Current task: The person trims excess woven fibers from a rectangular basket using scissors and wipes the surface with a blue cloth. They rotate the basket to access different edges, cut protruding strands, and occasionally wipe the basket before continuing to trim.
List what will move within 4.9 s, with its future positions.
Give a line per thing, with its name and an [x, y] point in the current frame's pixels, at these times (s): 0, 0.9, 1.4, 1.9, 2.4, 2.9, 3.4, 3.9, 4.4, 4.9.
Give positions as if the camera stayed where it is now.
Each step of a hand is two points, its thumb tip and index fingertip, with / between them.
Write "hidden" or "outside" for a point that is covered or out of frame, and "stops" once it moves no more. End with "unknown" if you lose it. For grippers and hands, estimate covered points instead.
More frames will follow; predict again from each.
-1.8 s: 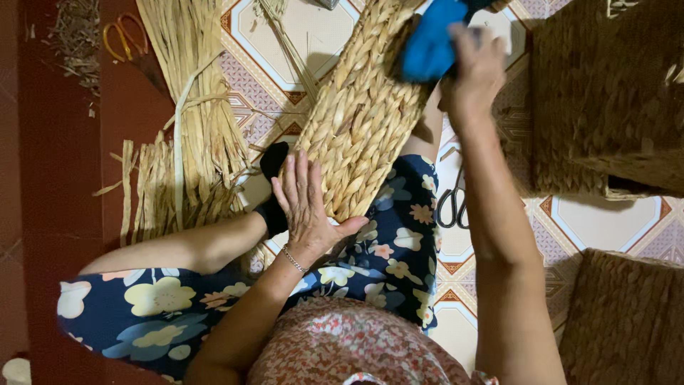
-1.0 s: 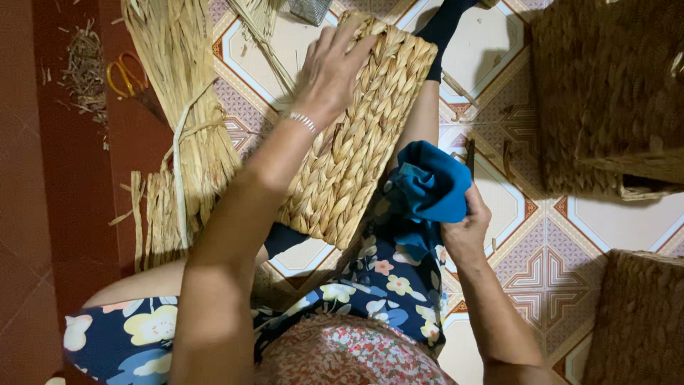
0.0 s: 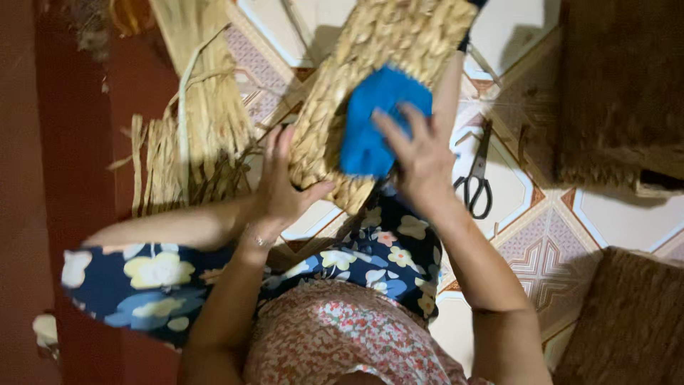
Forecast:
rectangular woven basket: [374, 91] [370, 78] [371, 94] [363, 54] [364, 100] [352, 104] [364, 107] [364, 109] [358, 100] [365, 100]
blue cloth: [383, 120] [324, 179] [443, 9] [475, 119] [404, 193] [454, 70] [383, 193] [433, 102] [366, 191] [283, 170]
left hand: [333, 184]/[289, 123] [329, 195]/[288, 132] [377, 208]/[356, 151] [285, 86]/[275, 34] [275, 130]/[277, 97] [275, 131]/[270, 103] [278, 125]/[274, 104] [282, 123]/[279, 103] [252, 114]/[272, 98] [237, 114]/[282, 102]
right hand: [391, 148]/[371, 116] [328, 181]/[308, 169] [455, 47]/[468, 5] [477, 116]/[488, 98] [416, 201]/[419, 182] [455, 105]/[476, 70] [405, 210]/[397, 180] [446, 126]/[446, 99] [391, 211]/[374, 184] [275, 167]/[257, 153]

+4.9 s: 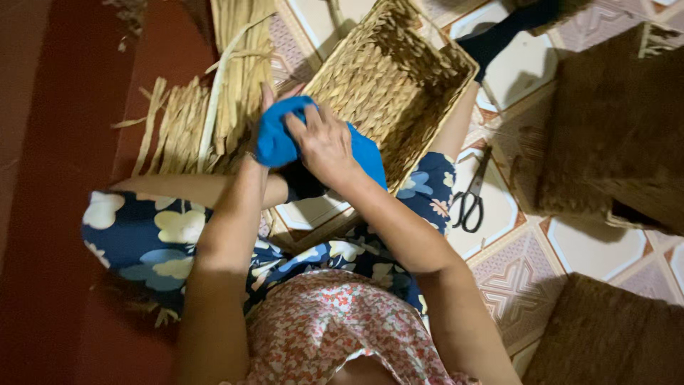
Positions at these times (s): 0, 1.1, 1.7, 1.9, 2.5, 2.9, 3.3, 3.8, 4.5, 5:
rectangular woven basket: [387, 96] [369, 106] [347, 103] [368, 93] [387, 113] [416, 116] [405, 113] [404, 114] [409, 133] [407, 136]
blue cloth: [310, 139] [484, 230] [447, 179] [488, 194] [485, 197] [616, 200] [463, 163] [453, 89] [478, 219] [478, 243]
left hand: [265, 85]/[306, 85] [298, 140]/[285, 133] [260, 141]/[268, 138] [276, 135]/[274, 130] [338, 70]/[371, 79] [392, 146]/[398, 131] [384, 147]/[387, 137] [379, 143]/[386, 138] [379, 119]/[378, 107] [380, 111]/[381, 105]
right hand: [303, 135]/[289, 117] [472, 210]/[467, 199] [429, 159]/[422, 148] [454, 175]/[453, 157] [455, 198]/[465, 176] [518, 187]/[533, 171] [446, 167]/[444, 125] [455, 111]/[453, 70] [475, 230]/[458, 198] [455, 239]/[450, 217]

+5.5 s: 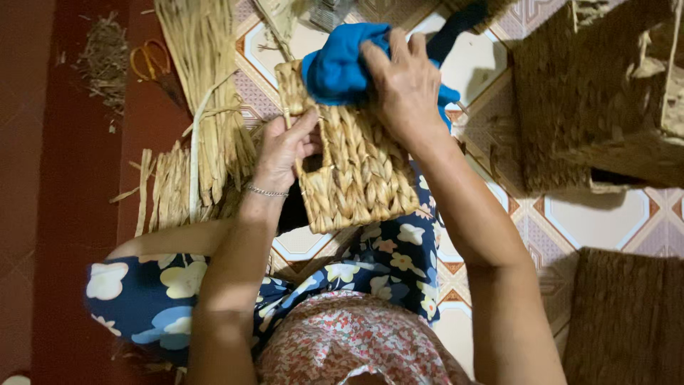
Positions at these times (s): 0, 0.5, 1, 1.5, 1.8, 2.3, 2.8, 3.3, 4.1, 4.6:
rectangular woven basket: [347, 144] [346, 137] [327, 133] [332, 128] [344, 138] [356, 135] [357, 135] [362, 133] [354, 140] [347, 143]
blue cloth: [351, 64] [482, 166] [465, 110] [429, 126] stops
black-handled scissors: [456, 182] [456, 182] [456, 182] [464, 177] [459, 191] [467, 187] [392, 160] [394, 160] [395, 162] [384, 161]
left hand: [316, 112]/[317, 115] [310, 117]/[314, 114] [296, 121]/[298, 116] [301, 117]/[304, 116] [312, 122]/[314, 117] [324, 126]/[325, 120] [330, 135]/[336, 127] [332, 136]/[337, 125] [341, 109]/[332, 108] [343, 111]/[339, 110]
right hand: [382, 76]/[366, 46] [483, 168]/[488, 157] [422, 142]/[452, 113] [458, 195]/[473, 188] [455, 202]/[474, 195] [459, 217]/[481, 155] [428, 198]/[419, 145] [431, 196]/[420, 147] [426, 195]/[417, 147] [414, 190]/[401, 138]

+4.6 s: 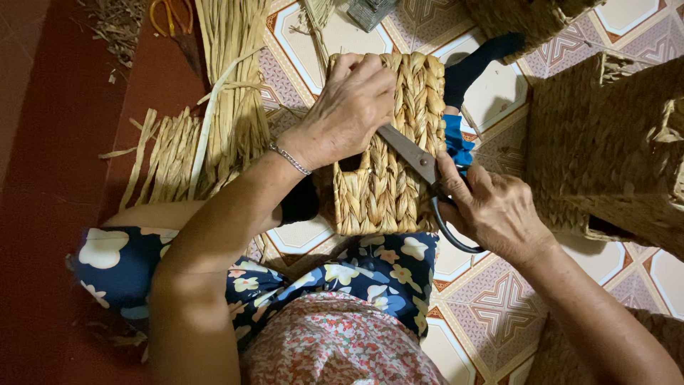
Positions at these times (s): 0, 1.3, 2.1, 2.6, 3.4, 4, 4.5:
rectangular woven basket: [385, 144] [379, 140] [404, 132] [421, 135] [422, 177] [344, 144] [335, 148]
black-handled scissors: [427, 171] [435, 182] [477, 185] [547, 231] [546, 223] [474, 189] [400, 229]
left hand: [388, 111]/[384, 109] [346, 122]/[355, 122] [393, 142]/[389, 112] [430, 219]/[441, 206] [361, 190]/[355, 184] [287, 158]/[255, 116] [271, 168]/[251, 132]
right hand: [440, 204]/[442, 151] [447, 225]/[456, 173] [482, 203]/[481, 181] [570, 258]/[528, 231] [541, 225]/[531, 226] [465, 213]/[476, 188] [406, 259]/[414, 220]

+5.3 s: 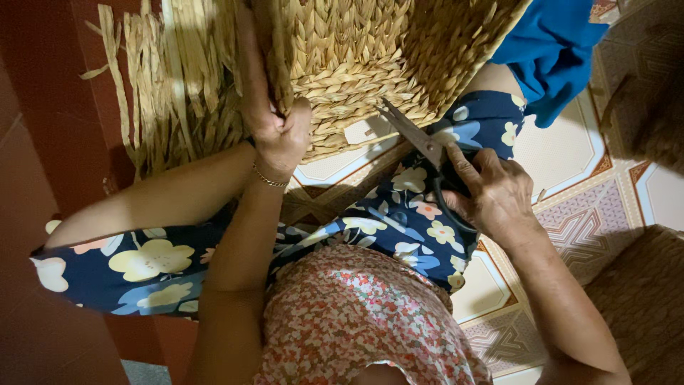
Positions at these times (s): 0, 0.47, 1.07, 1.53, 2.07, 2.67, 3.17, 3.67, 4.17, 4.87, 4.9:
rectangular woven basket: [379, 53] [380, 54] [389, 48] [390, 48] [362, 43] [355, 3] outside outside outside stops
black-handled scissors: [433, 153] [417, 134] [421, 132] [436, 121] [466, 139] [480, 101] [486, 103] [518, 126] [496, 116] [481, 110] [489, 110]
left hand: [289, 89]/[248, 33] [287, 92]/[246, 34] [289, 86]/[248, 28] [295, 93]/[252, 26] [269, 43]/outside [375, 55]/[383, 57] [382, 53]/[392, 55] [387, 68]/[387, 53] outside outside outside
right hand: [443, 194]/[450, 147] [429, 173]/[433, 122] [424, 168]/[440, 120] [442, 158]/[457, 114] [453, 165]/[480, 127] [464, 128]/[494, 89] [467, 126]/[495, 91] [512, 143]/[510, 129] [506, 126]/[484, 132] [489, 117]/[472, 136] [499, 119]/[480, 136]

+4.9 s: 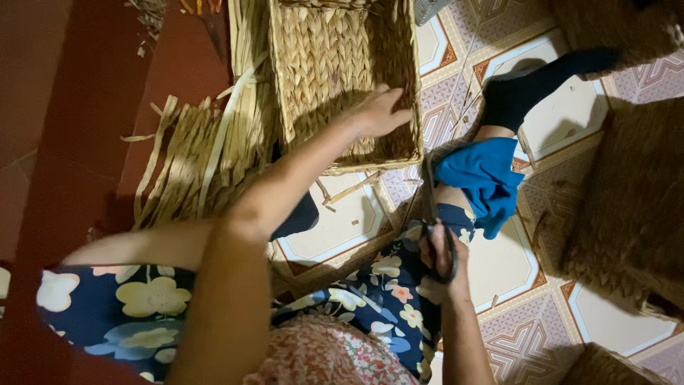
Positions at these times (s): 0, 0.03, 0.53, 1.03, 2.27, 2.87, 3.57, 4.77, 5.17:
rectangular woven basket: [344, 80] [344, 80] [345, 61] [416, 96] outside hidden hidden hidden hidden
blue cloth: [481, 180] [481, 180] [481, 180] [481, 180] [481, 180] [481, 180] [482, 153] [449, 184] [449, 184]
black-handled scissors: [434, 219] [441, 220] [503, 268] [489, 277] stops
thin bunch of straw strands: hidden hidden hidden hidden [588, 113] [369, 70] [303, 57] [304, 97] [293, 83]
large tied bundle of dried fibers: [251, 80] [251, 80] [251, 80] [251, 80] [251, 80] [251, 80] [251, 80] [251, 80] [178, 91]
left hand: [414, 107]/[397, 79] [400, 110]/[387, 76] [303, 102]/[279, 73] [339, 163]/[340, 122] outside [406, 153]/[413, 120] [324, 72]/[311, 81] [321, 164]/[319, 168] [272, 128]/[249, 109]
right hand: [441, 225]/[430, 239] [448, 228]/[436, 239] [489, 277]/[512, 276] [486, 245]/[500, 226] [584, 250]/[581, 241] [453, 189]/[513, 163] [499, 171]/[512, 154] [344, 148]/[343, 142] [343, 154]/[346, 160]

